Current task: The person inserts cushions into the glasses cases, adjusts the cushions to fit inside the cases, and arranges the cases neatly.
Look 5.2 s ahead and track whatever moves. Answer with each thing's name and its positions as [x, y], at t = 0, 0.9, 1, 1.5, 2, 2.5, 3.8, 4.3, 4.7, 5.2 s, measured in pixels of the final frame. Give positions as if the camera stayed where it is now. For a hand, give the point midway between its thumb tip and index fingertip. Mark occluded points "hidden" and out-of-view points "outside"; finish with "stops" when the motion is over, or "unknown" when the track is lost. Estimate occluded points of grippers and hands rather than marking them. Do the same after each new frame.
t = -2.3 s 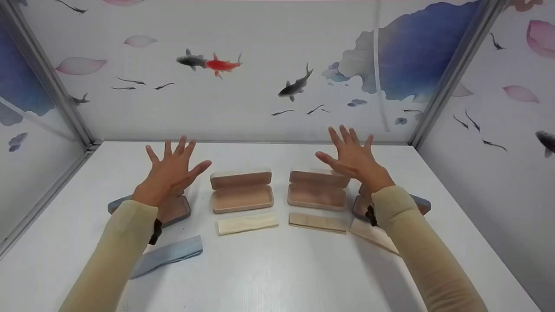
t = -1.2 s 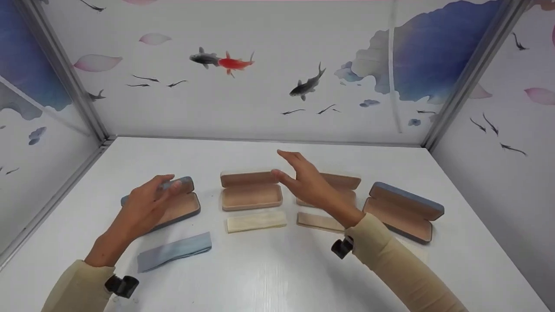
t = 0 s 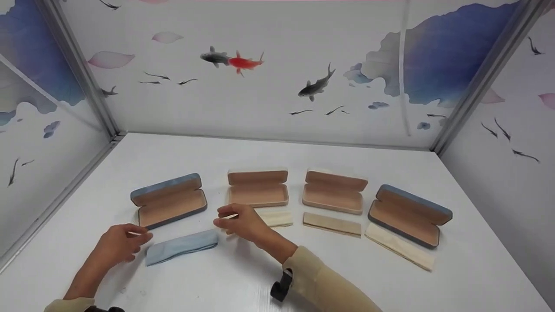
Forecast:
light blue folded cloth: [182, 247] [183, 247] [182, 247] [180, 241] [175, 227] [172, 212] stops
left hand: [155, 234] [161, 248] [161, 248] [159, 240] [151, 228] [148, 217] [147, 214] [143, 213] [137, 206] [153, 199]
right hand: [221, 217] [214, 232] [214, 233] [213, 230] [210, 217] [208, 200] [205, 195] [206, 193] [208, 188] [214, 190]

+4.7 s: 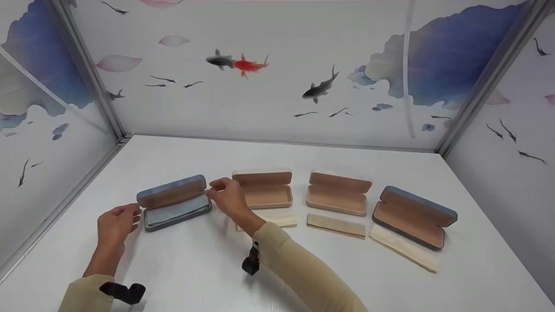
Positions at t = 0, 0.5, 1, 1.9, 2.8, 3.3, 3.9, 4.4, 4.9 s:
left hand: [143, 207] [159, 199] [171, 198] [160, 184] [140, 189] [148, 190] [148, 194] [152, 201] [155, 203]
right hand: [213, 189] [219, 191] [241, 189] [235, 176] [215, 167] [206, 175] [208, 181] [207, 186] [208, 188]

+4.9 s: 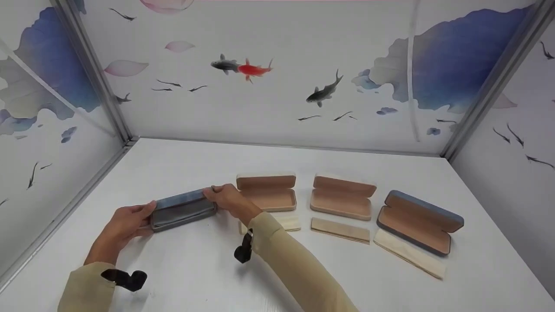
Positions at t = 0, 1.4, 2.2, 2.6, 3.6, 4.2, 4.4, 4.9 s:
cream folded cloth: [286, 224] [286, 224] [286, 224] [286, 224] [286, 224] [286, 224] [286, 224] [268, 213]
left hand: [159, 205] [160, 217] [157, 212] [175, 187] [239, 177] [244, 201] [248, 208] [251, 219]
right hand: [212, 191] [214, 197] [218, 195] [238, 179] [296, 182] [309, 193] [305, 203] [300, 215]

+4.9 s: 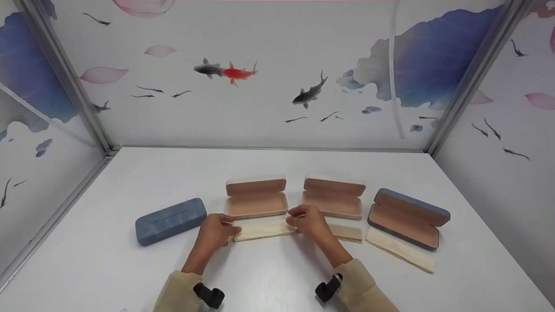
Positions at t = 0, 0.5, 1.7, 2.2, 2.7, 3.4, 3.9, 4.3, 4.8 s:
cream folded cloth: [264, 230] [263, 228] [256, 221] [252, 213] [258, 208] stops
left hand: [242, 225] [245, 230] [235, 219] [230, 212] [235, 208] [235, 203] [236, 202] [233, 200] [228, 198]
right hand: [292, 218] [290, 223] [287, 215] [284, 208] [290, 204] [285, 197] [285, 197] [285, 197] [292, 190]

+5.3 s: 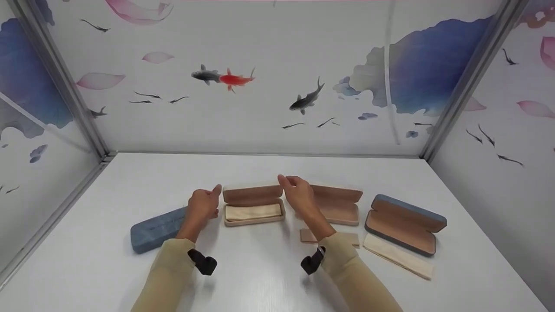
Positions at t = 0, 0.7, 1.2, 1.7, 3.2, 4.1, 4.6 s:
left hand: [222, 192] [229, 190] [234, 194] [235, 200] [235, 211] [232, 209] [241, 195]
right hand: [286, 178] [283, 185] [283, 192] [282, 197] [284, 207] [283, 210] [305, 199]

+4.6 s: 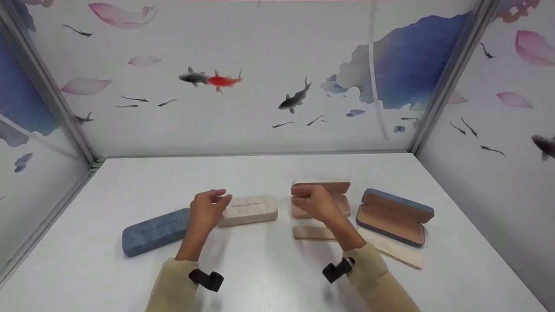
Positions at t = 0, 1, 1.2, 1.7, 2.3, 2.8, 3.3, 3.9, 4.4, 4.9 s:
tan folded cloth: [317, 233] [317, 233] [317, 233] [317, 233] [334, 224] [334, 225] [333, 216] [337, 207] [338, 201] [335, 195]
left hand: [233, 195] [288, 200] [296, 205] [300, 221] [302, 231] [305, 230] [306, 223] [304, 213] [300, 206] [300, 200]
right hand: [296, 196] [346, 209] [346, 215] [350, 221] [347, 227] [347, 231] [350, 223] [351, 210] [350, 203] [348, 197]

